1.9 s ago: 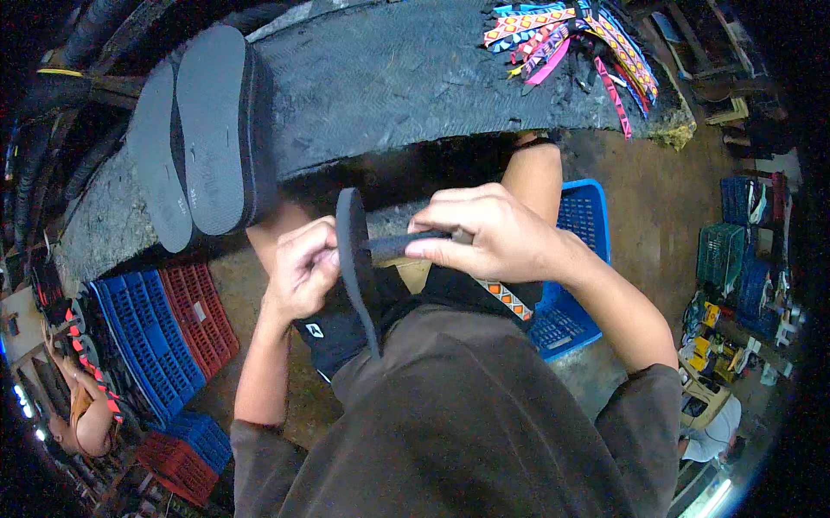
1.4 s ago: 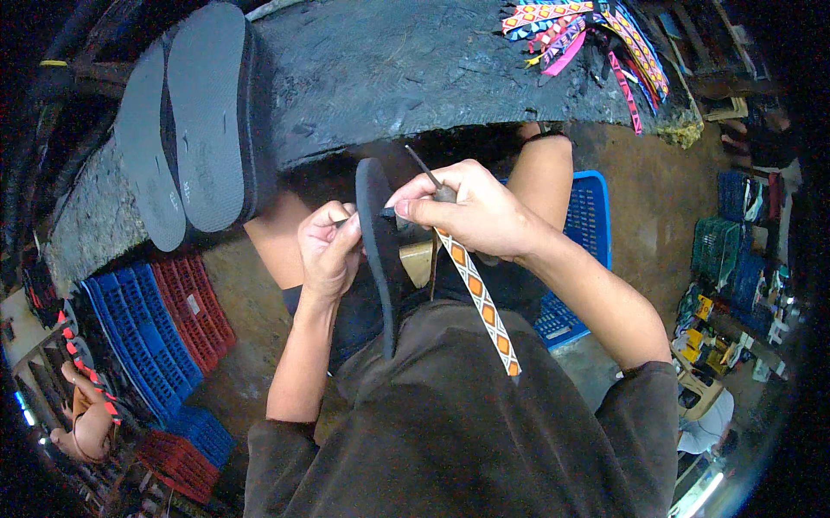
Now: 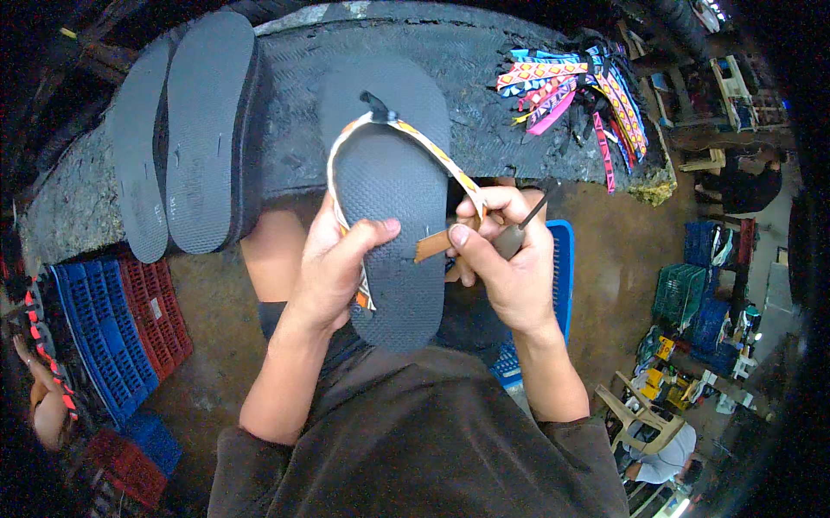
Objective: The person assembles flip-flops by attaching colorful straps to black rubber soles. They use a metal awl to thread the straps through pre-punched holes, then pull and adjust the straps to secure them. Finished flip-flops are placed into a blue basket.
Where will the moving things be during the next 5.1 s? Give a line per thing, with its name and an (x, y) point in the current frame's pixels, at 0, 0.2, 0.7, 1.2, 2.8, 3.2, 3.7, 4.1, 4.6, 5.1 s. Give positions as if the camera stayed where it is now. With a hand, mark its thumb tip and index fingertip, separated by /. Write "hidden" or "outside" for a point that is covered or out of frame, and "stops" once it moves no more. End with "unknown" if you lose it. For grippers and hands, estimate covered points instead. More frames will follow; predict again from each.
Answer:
black rubber flip-flop sole: (392, 205) (383, 173) (354, 169) (361, 168) (414, 182) (432, 165) (390, 163) (389, 161) (455, 202) (507, 182)
white and orange patterned strap: (383, 119) (375, 101) (353, 111) (379, 129) (375, 125) (396, 92) (342, 120) (349, 132) (456, 124) (477, 70)
metal awl: (516, 231) (503, 221) (403, 228) hidden (491, 245) (517, 235) (429, 243) (460, 246) (496, 250) hidden
left hand: (396, 225)/(383, 161) (408, 223)/(361, 149) (373, 202)/(334, 156) (370, 196)/(336, 154) (360, 259)/(355, 254) (407, 230)/(396, 208) (385, 195)/(398, 192) (388, 204)/(385, 193) (396, 239)/(409, 236) (449, 248)/(482, 226)
right hand: (451, 230)/(460, 211) (442, 215)/(457, 194) (406, 261)/(412, 214) (387, 243)/(390, 226) (433, 233)/(432, 224) (453, 213)/(445, 198) (429, 270)/(436, 241) (405, 241)/(411, 226) (470, 254)/(471, 242) (454, 263)/(443, 223)

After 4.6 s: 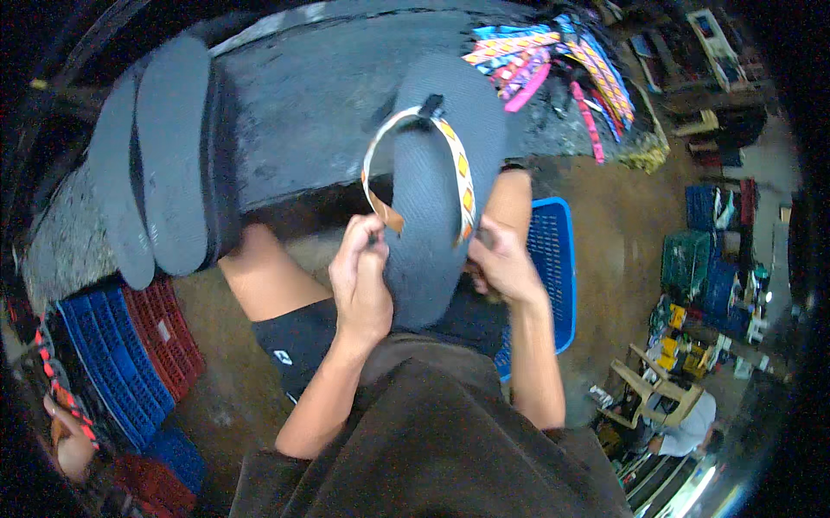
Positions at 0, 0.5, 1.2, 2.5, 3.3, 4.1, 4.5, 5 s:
black rubber flip-flop sole: (434, 192) (483, 165) (532, 115) (530, 276) hidden hidden hidden hidden
white and orange patterned strap: (425, 113) (436, 54) (542, 134) (534, 272) hidden hidden hidden hidden
black rubber flip-flop sole: (172, 153) (172, 153) (172, 153) (172, 153) (187, 142) (539, 248) (410, 242) (396, 298)
red and yellow patterned strap: hidden hidden hidden hidden hidden (625, 35) (409, 227) (423, 307)
left hand: (376, 237)/(388, 232) (420, 242)/(453, 214) (518, 212)/(495, 187) (531, 310)/(534, 294) (211, 125)/(139, 117) (574, 226)/(589, 153) (397, 178)/(390, 136) (422, 255)/(330, 131)
right hand: (456, 243)/(456, 231) (440, 254)/(425, 214) (530, 222)/(527, 185) (554, 254)/(550, 253) (569, 52)/(572, 39) (627, 52)/(629, 18) (458, 388)/(386, 345) (402, 279)/(384, 218)

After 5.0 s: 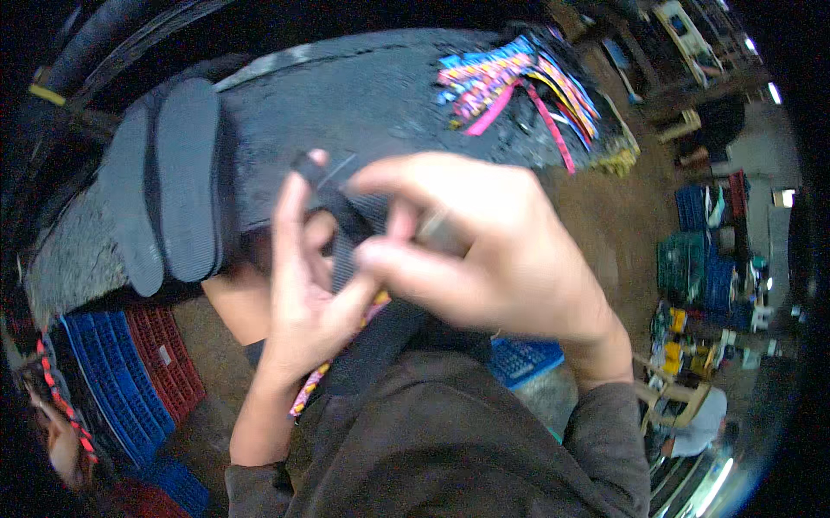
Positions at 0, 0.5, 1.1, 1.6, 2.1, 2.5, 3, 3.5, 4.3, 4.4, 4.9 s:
black rubber flip-flop sole: (370, 291) (369, 280) (371, 238) (358, 244) (356, 250) (352, 238) (346, 264) (356, 307) (342, 305) (345, 302) (326, 327)
red and yellow patterned strap: (389, 293) (391, 295) (388, 284) (366, 277) (369, 276) (389, 259) (362, 296) (254, 301) (272, 263) (274, 264) (288, 288)
metal awl: (421, 220) (425, 183) (428, 198) (381, 220) (356, 233) (366, 252) (384, 284) (408, 328) (374, 319) (377, 320) (370, 321)
left hand: (391, 255)/(312, 154) (366, 257)/(334, 192) (374, 215)/(365, 177) (326, 218)/(315, 195) (333, 222)/(331, 211) (345, 230)/(341, 221) (339, 288)/(328, 254) (337, 357)/(357, 347) (313, 361)/(327, 347) (315, 359)/(330, 348) (279, 378)/(290, 378)
right hand: (366, 264)/(349, 213) (370, 217)/(376, 203) (373, 209)/(379, 184) (217, 483)/(216, 459) (371, 256)/(359, 224) (324, 254)/(329, 253) (363, 431)/(329, 337) (437, 347)/(420, 316) (404, 337)/(400, 311) (408, 339)/(406, 312) (400, 319)/(398, 300)

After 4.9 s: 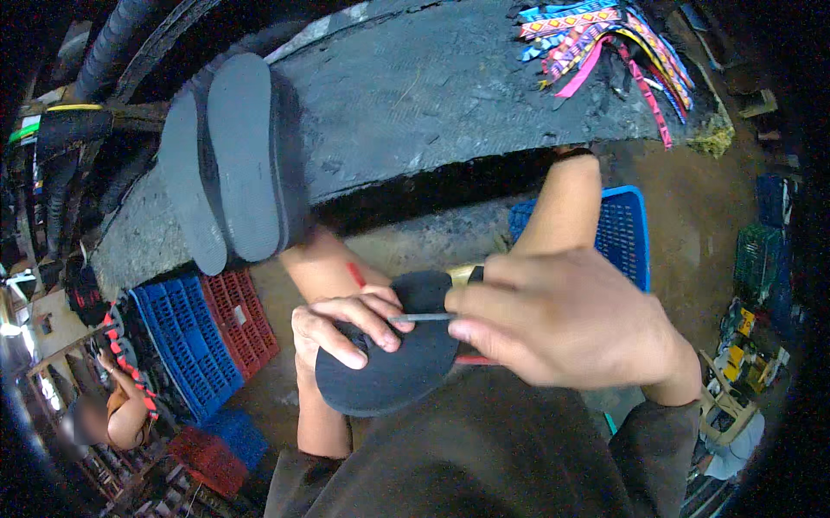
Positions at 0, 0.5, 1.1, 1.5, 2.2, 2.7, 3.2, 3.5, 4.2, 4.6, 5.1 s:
black rubber flip-flop sole: (393, 339) (401, 340) (380, 344) (390, 369) (397, 368) (394, 359) (391, 346) (410, 352) (414, 361) (423, 361) (429, 385)
red and yellow patterned strap: (358, 276) (331, 274) (451, 387) (314, 288) (358, 290) (355, 282) (342, 283) (354, 277) (437, 392) (440, 389) (398, 320)
metal awl: (446, 317) (432, 349) (480, 342) (428, 322) (392, 351) (403, 344) (429, 322) (438, 331) (446, 329) (451, 327) (495, 130)
left hand: (343, 372)/(355, 371) (350, 371)/(382, 375) (314, 324)/(334, 337) (350, 356)/(349, 359) (359, 349)/(367, 346) (351, 347)/(357, 349) (350, 342)/(360, 341) (384, 363)/(393, 350) (376, 354)/(389, 349) (395, 360)/(406, 348) (396, 369)/(399, 359)
right hand: (479, 318)/(479, 295) (465, 363)/(471, 339) (425, 326)/(425, 310) (403, 323)/(405, 308) (407, 356)/(404, 334) (423, 348)/(393, 325) (443, 336)/(434, 313) (471, 348)/(467, 331) (476, 253)/(487, 235) (473, 341)/(488, 328) (475, 162)/(498, 167)

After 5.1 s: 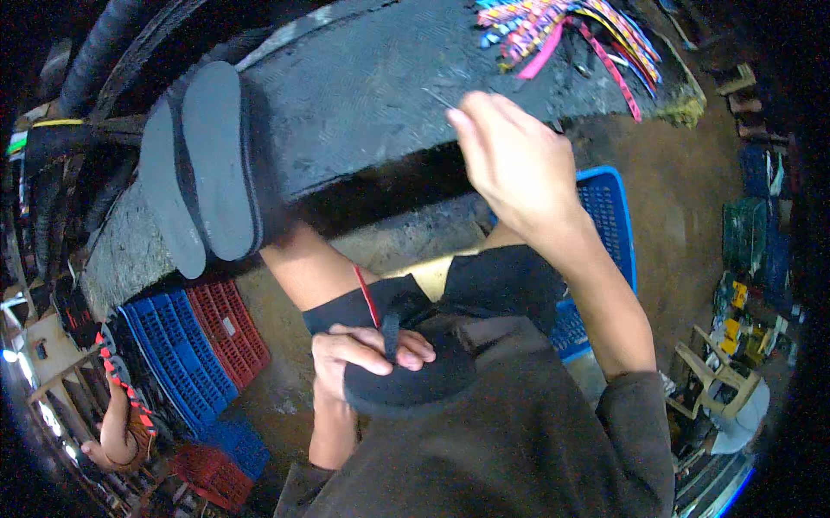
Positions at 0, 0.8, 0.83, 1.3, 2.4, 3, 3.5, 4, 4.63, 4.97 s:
black rubber flip-flop sole: (410, 369) (395, 271) (389, 270) (319, 285) (384, 281) (385, 272) (355, 185) (344, 168) (361, 158) (425, 153)
red and yellow patterned strap: (372, 304) (402, 332) (408, 335) (402, 328) (440, 257) (381, 284) (307, 153) (304, 128) (349, 133) (448, 101)
metal awl: (450, 106) (447, 282) (445, 281) (403, 266) (436, 207) (418, 250) (487, 198) (466, 203) (505, 195) (521, 192)
left hand: (374, 356)/(376, 344) (362, 273)/(367, 258) (360, 272)/(362, 255) (313, 306)/(301, 296) (364, 245)/(352, 261) (404, 318)/(389, 278) (372, 230)/(373, 179) (395, 193)/(357, 162) (376, 177)/(366, 166) (442, 193)/(412, 174)
right hand: (433, 139)/(457, 142) (412, 307)/(411, 298) (416, 309)/(412, 301) (384, 307)/(382, 282) (400, 239)/(393, 246) (384, 314)/(385, 286) (432, 215)/(421, 189) (426, 205)/(433, 147) (423, 212)/(424, 199) (469, 196)/(482, 188)

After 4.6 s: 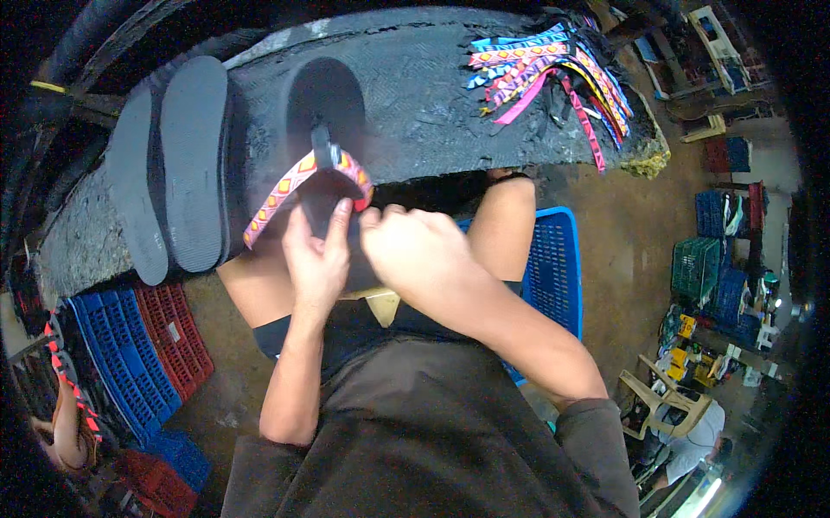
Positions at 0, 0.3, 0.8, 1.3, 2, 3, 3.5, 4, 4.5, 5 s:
black rubber flip-flop sole: (333, 181) (404, 189) (463, 172) (439, 189) (412, 174) (384, 166) (386, 168) (372, 178) (468, 169) (510, 126)
red and yellow patterned strap: (326, 155) (432, 141) (526, 101) (433, 87) (390, 112) (359, 131) (362, 127) (359, 125) (426, 44) (529, 82)
metal awl: (473, 236) (488, 234) hidden hidden (486, 244) (431, 242) (409, 241) (380, 300) (459, 274) (537, 245)
left hand: (346, 203)/(337, 191) (416, 231)/(387, 207) (463, 238)/(434, 198) (444, 220)/(426, 197) (396, 212)/(380, 182) (374, 207)/(387, 207) (375, 209)/(384, 200) (351, 204)/(358, 206) (372, 236)/(404, 208) (435, 220)/(447, 181)
right hand: (391, 244)/(392, 231) (438, 233)/(450, 227) (458, 240)/(444, 216) (434, 232)/(439, 206) (438, 226)/(428, 209) (412, 262)/(416, 211) (418, 274)/(421, 236) (413, 349)/(417, 314) (414, 264)/(406, 216) (507, 228)/(502, 208)

